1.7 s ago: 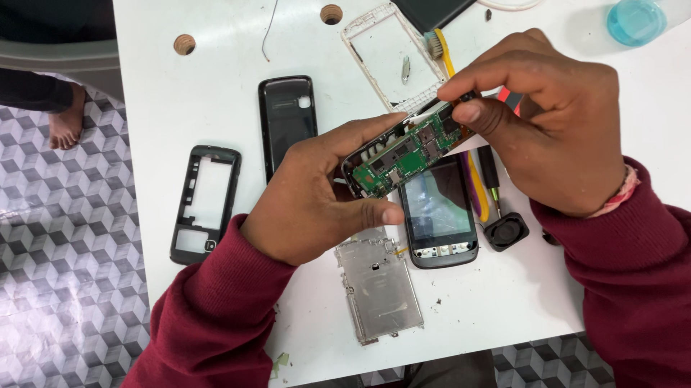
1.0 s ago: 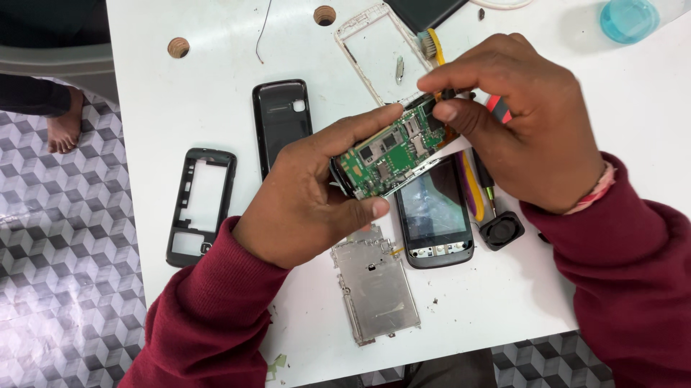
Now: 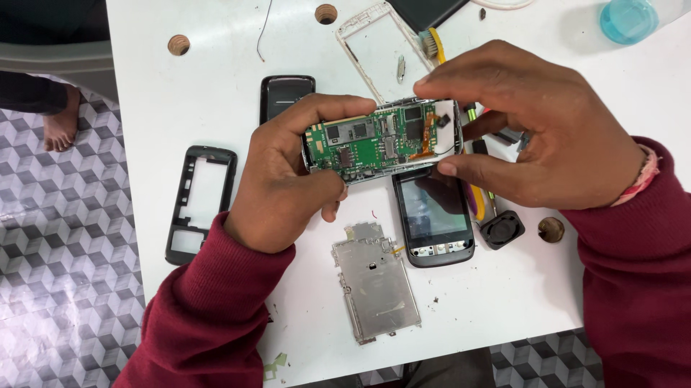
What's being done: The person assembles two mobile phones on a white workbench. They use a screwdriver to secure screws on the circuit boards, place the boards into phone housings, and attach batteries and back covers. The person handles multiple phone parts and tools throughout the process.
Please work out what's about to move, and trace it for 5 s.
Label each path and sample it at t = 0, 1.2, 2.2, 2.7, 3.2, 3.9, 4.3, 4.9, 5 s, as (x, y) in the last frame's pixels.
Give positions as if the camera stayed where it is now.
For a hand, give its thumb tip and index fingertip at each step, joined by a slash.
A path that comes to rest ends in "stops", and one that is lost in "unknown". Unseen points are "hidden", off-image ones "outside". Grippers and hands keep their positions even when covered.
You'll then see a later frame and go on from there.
phone chassis with green circuit board: (382, 140) (373, 157) (388, 157) (384, 138) (398, 145) (391, 160) (389, 153) (389, 162) (388, 164)
left hand: (332, 182)/(366, 116) (318, 184)/(360, 136) (367, 152)/(362, 101) (356, 147)/(342, 110) (385, 185)/(388, 134) (405, 177)/(399, 123) (392, 168)/(387, 142) (402, 179)/(394, 146) (407, 180)/(394, 149)
right hand: (445, 170)/(419, 90) (444, 142)/(430, 110) (413, 165)/(397, 125) (448, 124)/(414, 90) (423, 147)/(424, 78) (420, 141)/(427, 104) (444, 140)/(438, 92) (422, 152)/(423, 130) (420, 155)/(420, 133)

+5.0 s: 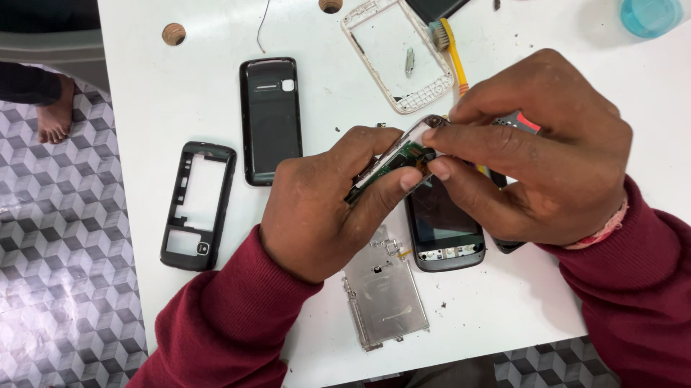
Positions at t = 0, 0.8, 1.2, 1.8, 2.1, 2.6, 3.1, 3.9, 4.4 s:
phone chassis with green circuit board: (397, 162) (398, 171) (403, 175) (395, 175) (396, 177) (397, 182) (395, 165) (447, 117) (443, 132)
left hand: (418, 179)/(404, 146) (414, 180)/(406, 150) (419, 191)/(410, 149) (411, 182)/(400, 161) (414, 183)/(405, 159) (416, 182)/(407, 160) (390, 161)/(383, 139) (411, 196)/(411, 113) (413, 184)/(416, 155)
right hand: (431, 152)/(434, 130) (431, 169)/(432, 143) (430, 162)/(428, 147) (421, 167)/(427, 127) (427, 161)/(433, 129) (422, 171)/(430, 131) (413, 196)/(419, 92) (462, 116)/(475, 31) (460, 135)/(460, 71)

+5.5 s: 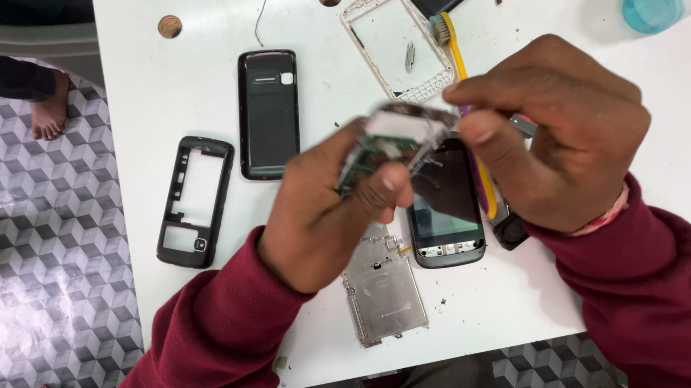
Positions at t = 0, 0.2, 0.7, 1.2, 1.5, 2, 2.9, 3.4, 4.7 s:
phone chassis with green circuit board: (393, 149) (340, 124) (257, 93) (205, 118) outside (45, 79) (105, 81) (120, 85) (121, 91)
small black plastic speaker bracket: (566, 127) (566, 127) (566, 127) (566, 127) (566, 127) (566, 127) (571, 134) (568, 119) (536, 143)
left hand: (398, 169)/(412, 146) (356, 122)/(366, 112) (287, 94)/(287, 76) (247, 135)/(198, 72) outside (35, 114)/(70, 73) (57, 105)/(139, 71) (100, 99)/(153, 57) (102, 99)/(152, 59)
right hand: (452, 123)/(457, 88) (449, 110)/(459, 93) (518, 42)/(499, 32) (446, 117)/(461, 66) (435, 113)/(448, 50) (563, 3)/outside (570, 133)/(545, 45) (566, 122)/(564, 105) (556, 125)/(546, 110)

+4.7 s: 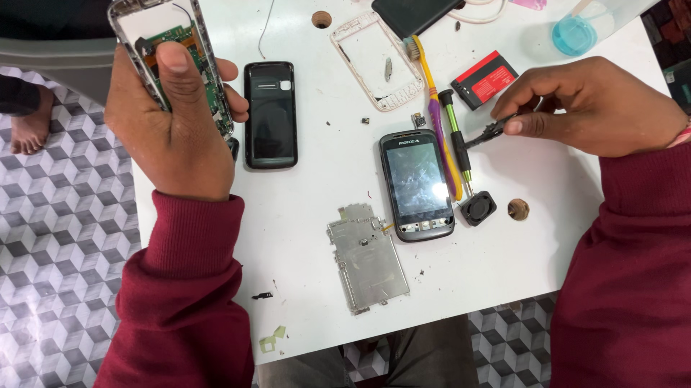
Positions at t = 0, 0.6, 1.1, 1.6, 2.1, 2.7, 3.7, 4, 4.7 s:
phone chassis with green circuit board: (175, 70) (173, 65) (176, 67) (179, 65) (178, 68) (180, 69) (156, 66) (226, 100) (168, 83)
small black plastic speaker bracket: (491, 131) (494, 155) (462, 205) (463, 196) (486, 202) (495, 210) (492, 120) (487, 118) (474, 113)
black phone back cover: (271, 115) (271, 115) (271, 115) (271, 115) (271, 115) (271, 115) (271, 115) (288, 116) (294, 112)
black phone mid-frame: (233, 150) (233, 150) (233, 150) (233, 150) (233, 150) (233, 150) (233, 150) (237, 183) (248, 190)
left hand: (172, 68)/(193, 53) (175, 74)/(195, 51) (182, 75)/(197, 54) (186, 77)/(199, 50) (186, 75)/(198, 55) (188, 77)/(199, 52) (149, 52)/(169, 79) (228, 67)/(223, 129) (129, 48)/(178, 62)
right hand: (508, 129)/(501, 119) (517, 143)/(497, 134) (491, 189)/(463, 177) (487, 189)/(462, 173) (500, 195)/(486, 198) (502, 195)/(488, 200) (455, 124)/(467, 111) (418, 154)/(428, 131) (259, 271)/(253, 212)

